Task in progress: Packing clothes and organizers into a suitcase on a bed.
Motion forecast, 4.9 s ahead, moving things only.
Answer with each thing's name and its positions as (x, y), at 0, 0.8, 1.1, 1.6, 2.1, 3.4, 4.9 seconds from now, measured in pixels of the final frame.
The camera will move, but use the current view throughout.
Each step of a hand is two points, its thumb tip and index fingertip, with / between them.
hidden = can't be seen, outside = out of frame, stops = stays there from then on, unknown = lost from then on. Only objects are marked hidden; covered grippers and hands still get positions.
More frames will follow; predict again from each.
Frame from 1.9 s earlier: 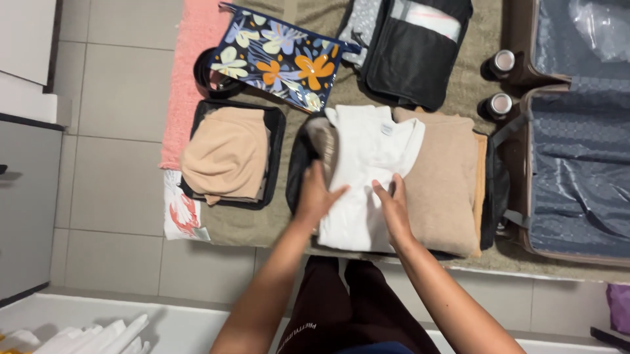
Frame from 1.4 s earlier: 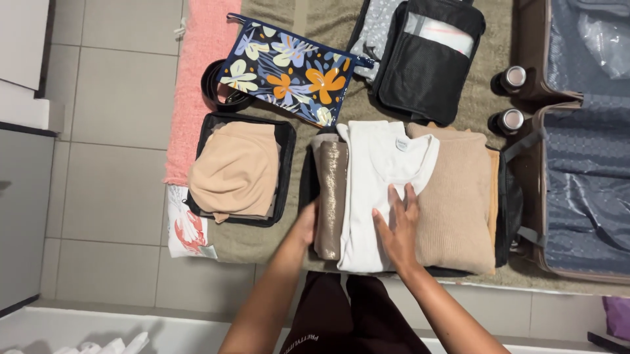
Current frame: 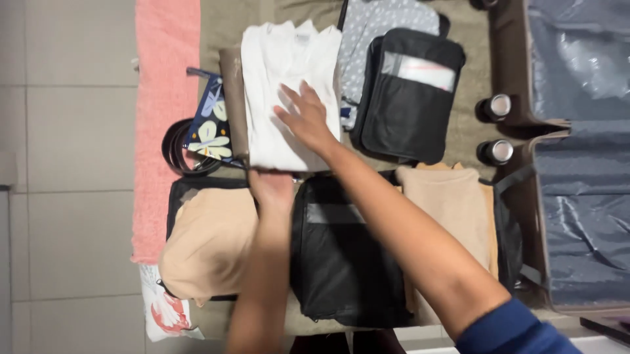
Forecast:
stack of folded beige and orange clothes: (448, 221) (425, 245) (426, 241) (474, 129) (411, 100) stops
large black packing cube: (369, 258) (369, 258) (369, 258) (369, 258) (369, 258) (411, 294) (402, 280)
left hand: (251, 158)/(263, 142) (436, 253)/(424, 245) (439, 250)/(413, 232) (492, 147)/(452, 111) (378, 209)/(364, 196) (327, 330)/(323, 317) (302, 309)/(294, 313)
right hand: (275, 112)/(282, 87) (480, 244)/(500, 233) (484, 242)/(480, 242) (564, 143)/(521, 126) (452, 154)/(465, 129) (329, 319)/(329, 307) (288, 289)/(290, 283)

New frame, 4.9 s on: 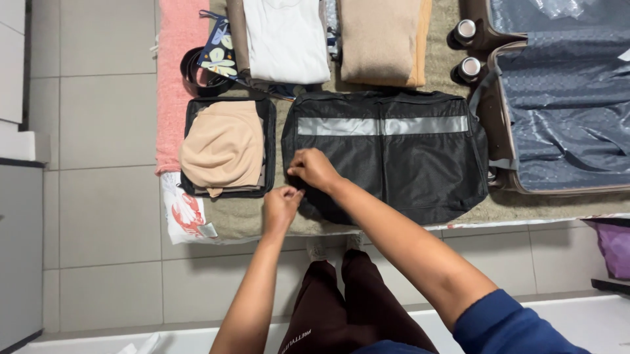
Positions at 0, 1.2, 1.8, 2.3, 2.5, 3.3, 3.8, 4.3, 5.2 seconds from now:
large black packing cube: (384, 157) (395, 138) (385, 139) (404, 134) (408, 136) (409, 135) (402, 125) (389, 136) (367, 144)
left hand: (302, 191)/(296, 197) (320, 98)/(312, 94) (297, 95)/(291, 97) (435, 89)/(437, 70) (436, 89)/(434, 84) (461, 80)/(463, 75) (468, 81)/(475, 75) (337, 146)/(340, 139) (271, 142)/(262, 134)
right hand: (290, 171)/(292, 167) (321, 86)/(322, 94) (429, 79)/(428, 85) (436, 76)/(433, 84) (436, 78)/(434, 86) (482, 99)/(477, 104) (481, 159)/(497, 146) (508, 180)/(510, 183) (466, 147)/(478, 138)

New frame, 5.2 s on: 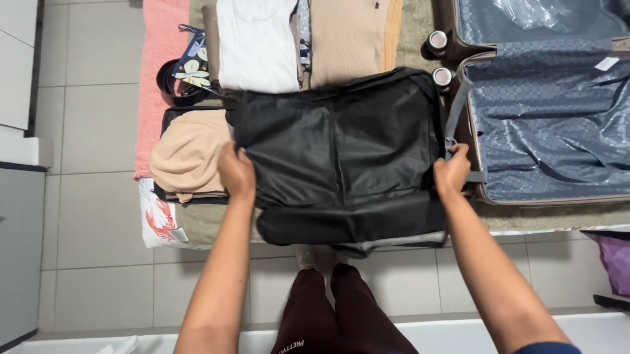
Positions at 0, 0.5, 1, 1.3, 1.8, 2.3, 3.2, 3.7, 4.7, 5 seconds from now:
folded white tank top: (257, 41) (257, 41) (257, 41) (257, 41) (271, 38) (286, 19) outside (414, 2) (366, 32) (366, 32)
folded shiny bronze garment: (211, 41) (211, 41) (211, 41) (211, 41) (230, 40) (266, 58) (286, 6) outside (319, 32) (319, 32)
folded gray knit garment: hidden hidden hidden hidden hidden (256, 98) (258, 63) (236, 40) (256, 31) (307, 149)
left hand: (242, 149)/(232, 141) (255, 184)/(240, 174) (315, 133)/(294, 112) (279, 121)/(267, 112) (238, 67)/(234, 76) (238, 65)/(239, 69) (248, 51)/(250, 58) (215, 39)/(220, 37) (211, 35)/(243, 33) (267, 157)/(283, 158)
right hand: (443, 157)/(455, 147) (393, 175)/(403, 152) (367, 130)/(379, 103) (366, 122)/(369, 122) (244, 81)/(253, 39) (286, 20)/(279, 6) outside outside (335, 63)/(322, 63) (360, 115)/(333, 128)

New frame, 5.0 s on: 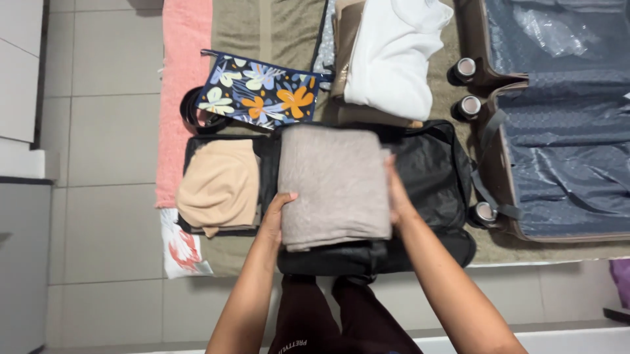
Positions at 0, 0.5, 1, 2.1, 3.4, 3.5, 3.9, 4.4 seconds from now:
folded white tank top: (394, 59) (394, 59) (394, 59) (394, 59) (394, 59) (394, 59) (394, 59) (392, 45)
folded gray knit garment: (334, 187) (324, 181) (317, 183) (318, 180) (306, 177) (304, 175) (312, 174) (312, 174)
large black packing cube: (402, 187) (402, 187) (362, 184) (359, 187) (363, 184) (361, 182) stops
left hand: (292, 195)/(305, 191) (295, 180)/(275, 166) (275, 149)/(269, 135) (271, 214)/(267, 201) (350, 176)/(345, 167) (346, 175)/(344, 165) (362, 185)/(363, 162) (356, 76)/(341, 68)
right hand: (392, 156)/(359, 162) (353, 171)/(358, 162) (334, 172)/(352, 152) (295, 239)/(298, 213) (465, 175)/(468, 172) (464, 177)/(466, 174) (372, 178)/(384, 162) (363, 104)/(388, 60)

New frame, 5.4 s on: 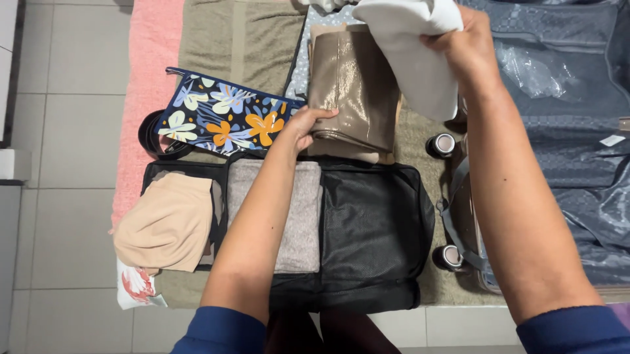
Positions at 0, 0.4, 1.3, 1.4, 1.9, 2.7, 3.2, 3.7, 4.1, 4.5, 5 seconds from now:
folded white tank top: (418, 49) (398, 69) (353, 110) stops
folded shiny bronze garment: (352, 90) (325, 73) (271, 228) (272, 226) (265, 233) (248, 237) (264, 223) (271, 233) (268, 238) (254, 254) (255, 245)
large black packing cube: (330, 224) (330, 224) (330, 224) (330, 224) (330, 224) (332, 222) (330, 211) (338, 207) (336, 244) stops
left hand: (338, 107)/(331, 103) (291, 68)/(295, 58) (245, 251)/(243, 236) (243, 230)/(236, 217) (225, 212)/(221, 207) (232, 210)/(207, 196) (237, 203)/(222, 201) (246, 215)/(227, 205) (245, 213)/(221, 199) (241, 240)/(221, 213) (296, 212)/(280, 189)

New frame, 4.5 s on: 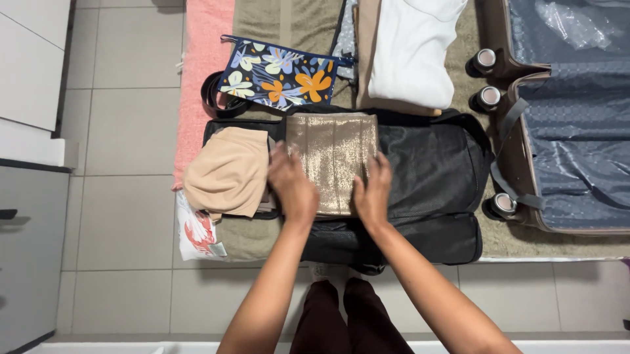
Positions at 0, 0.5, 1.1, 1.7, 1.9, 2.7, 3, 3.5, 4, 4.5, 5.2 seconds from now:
folded white tank top: (413, 49) (413, 49) (427, 18) (419, 77) (363, 132) (337, 166) (335, 160) (343, 161) (344, 171) (338, 171) (338, 169)
folded shiny bronze garment: (332, 164) (335, 152) stops
left hand: (304, 176)/(288, 149) (353, 151)/(338, 130) (386, 59)/(383, 63) (386, 152)/(377, 136) (338, 177)/(327, 171) (301, 131)/(301, 133) (294, 110)/(294, 106) (323, 96)/(322, 95) (344, 105)/(342, 103) (352, 101)/(356, 98) (306, 119)/(307, 113)
right hand: (361, 177)/(374, 157) (384, 136)/(388, 130) (459, 75)/(438, 71) (414, 104)/(379, 104) (397, 117)/(362, 119) (366, 151)/(375, 141) (353, 129)/(369, 108) (322, 138)/(331, 120) (322, 142)/(331, 126) (331, 134)/(339, 113) (303, 169)/(307, 139)

